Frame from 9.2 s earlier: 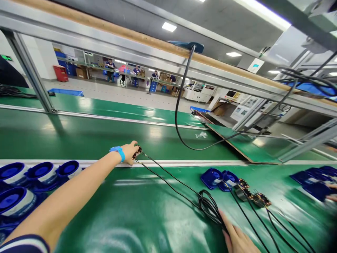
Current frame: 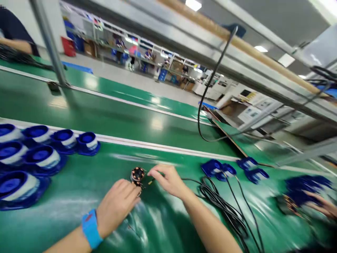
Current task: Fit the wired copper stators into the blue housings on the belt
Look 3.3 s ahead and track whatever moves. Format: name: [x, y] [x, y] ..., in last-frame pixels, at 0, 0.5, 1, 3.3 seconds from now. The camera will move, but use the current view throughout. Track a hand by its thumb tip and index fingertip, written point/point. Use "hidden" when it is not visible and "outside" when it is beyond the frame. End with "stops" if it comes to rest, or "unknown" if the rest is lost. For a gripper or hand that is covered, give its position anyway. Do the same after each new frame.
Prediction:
blue plastic housing: [88, 143] [88, 143] [88, 143] [132, 157]
left hand: [140, 199]/[142, 193] [132, 198]/[144, 199] [143, 180]/[144, 176] [129, 161]/[133, 150]
right hand: [154, 173]/[150, 178] [151, 185]/[149, 192] [153, 165]/[151, 169] [139, 183]/[140, 162]

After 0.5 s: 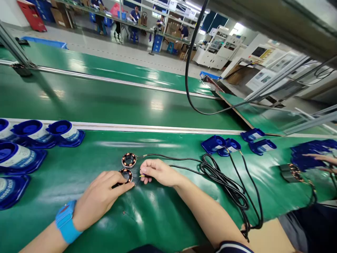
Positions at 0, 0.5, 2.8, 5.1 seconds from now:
wired copper stator: [129, 160] [131, 159] [130, 157] [154, 141]
blue plastic housing: [64, 133] [64, 133] [119, 142] [153, 143]
blue plastic housing: [33, 134] [33, 134] [33, 134] [58, 140]
left hand: [121, 185]/[134, 184] [130, 166]/[133, 161] [115, 147]/[118, 135] [59, 138]/[67, 122]
right hand: [139, 172]/[141, 176] [142, 148]/[141, 153] [130, 168]/[130, 146] [119, 200]/[125, 166]

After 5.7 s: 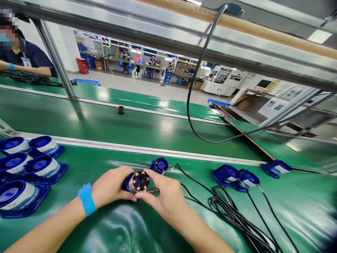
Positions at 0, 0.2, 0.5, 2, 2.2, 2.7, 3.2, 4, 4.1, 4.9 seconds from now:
blue heat gun: [232, 10] [232, 10] [232, 10] [232, 10] [232, 10] outside outside [178, 133] [178, 134] [149, 123]
blue plastic housing: [160, 167] [160, 167] [160, 167] [215, 165] [202, 164] stops
blue plastic housing: [133, 184] [136, 187] [139, 188] [193, 167] [189, 167] stops
left hand: [135, 199]/[133, 180] [139, 204]/[136, 184] [140, 205]/[143, 180] [134, 189]/[139, 172] [136, 192]/[141, 174] [133, 194]/[141, 179] [137, 202]/[141, 179] [136, 201]/[143, 183] [137, 200]/[143, 182] [145, 206]/[144, 186]
right hand: [136, 196]/[142, 171] [138, 197]/[142, 175] [136, 207]/[142, 176] [189, 159]/[202, 158] [182, 154]/[193, 148] [211, 30]/[202, 22] [225, 2]/[224, 10] [170, 132]/[167, 133] [167, 129]/[165, 129] [146, 131]/[144, 131]

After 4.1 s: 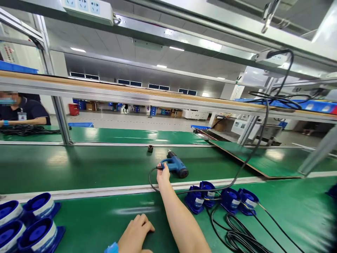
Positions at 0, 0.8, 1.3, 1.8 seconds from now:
blue heat gun: [176, 164] [148, 158] [152, 176] [165, 167]
copper stator without cable: [150, 149] [150, 149] [150, 149] [126, 166]
left hand: outside/[153, 232] outside/[154, 237] [119, 187]/[120, 193] [128, 169]/[125, 170]
right hand: [166, 161]/[163, 161] [146, 166]/[145, 167] [143, 192]/[144, 193] [156, 181]/[154, 183]

